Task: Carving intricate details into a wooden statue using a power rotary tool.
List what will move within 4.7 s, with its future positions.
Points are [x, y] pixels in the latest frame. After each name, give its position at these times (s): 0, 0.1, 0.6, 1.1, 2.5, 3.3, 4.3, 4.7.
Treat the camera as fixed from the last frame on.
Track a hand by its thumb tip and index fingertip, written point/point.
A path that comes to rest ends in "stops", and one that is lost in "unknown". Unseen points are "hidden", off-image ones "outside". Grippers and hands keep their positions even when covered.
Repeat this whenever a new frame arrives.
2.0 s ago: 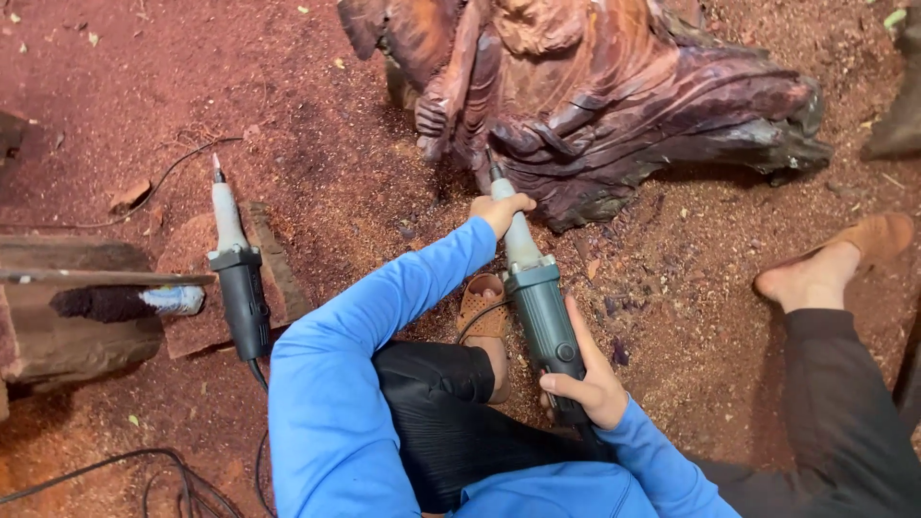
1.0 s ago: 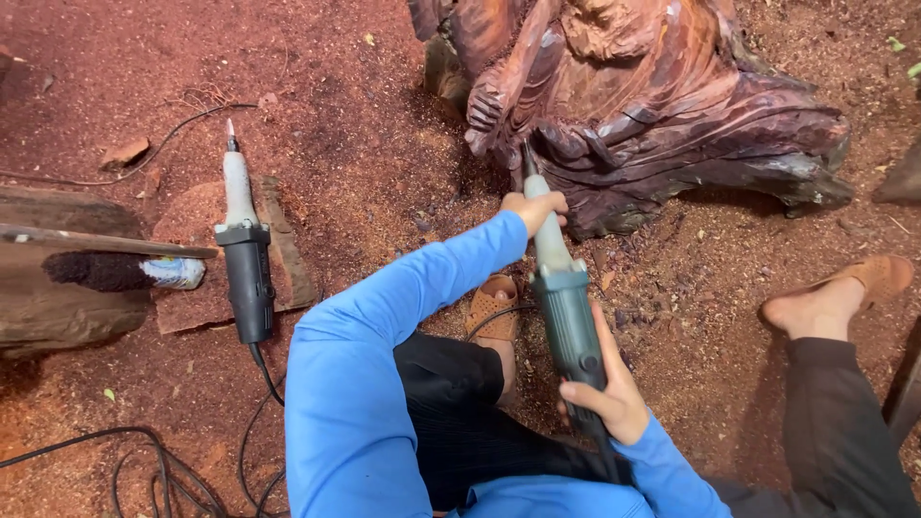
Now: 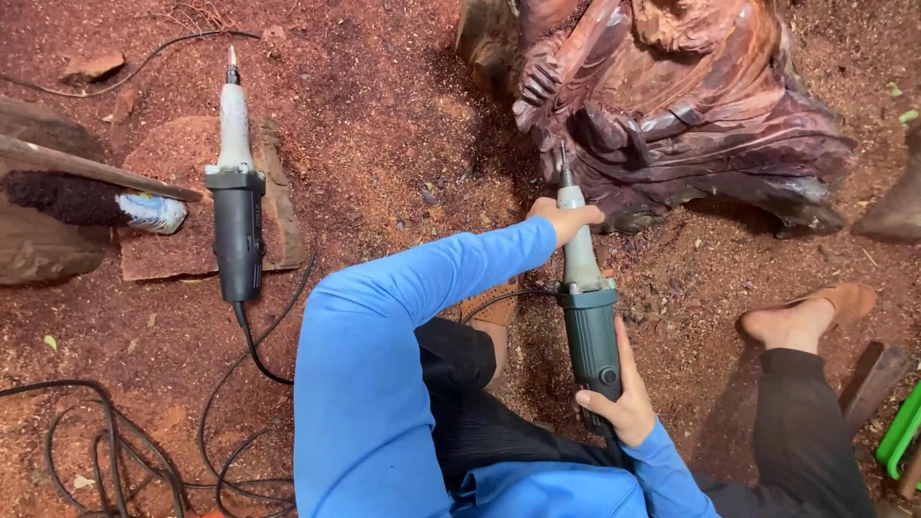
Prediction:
green and grey rotary grinder: [587, 299] [584, 298] [579, 292] [575, 264] [564, 261] stops
left hand: [600, 217]/[563, 213] [600, 214]/[566, 213] [598, 212]/[563, 211] [599, 180]/[564, 180] [592, 179]/[562, 177] [587, 185]/[558, 181] [594, 177]/[575, 181] [589, 181]/[560, 180]
right hand: [578, 393]/[620, 318] [571, 390]/[617, 317] [569, 387]/[610, 314] [571, 355]/[610, 278] [545, 350]/[591, 278] stops

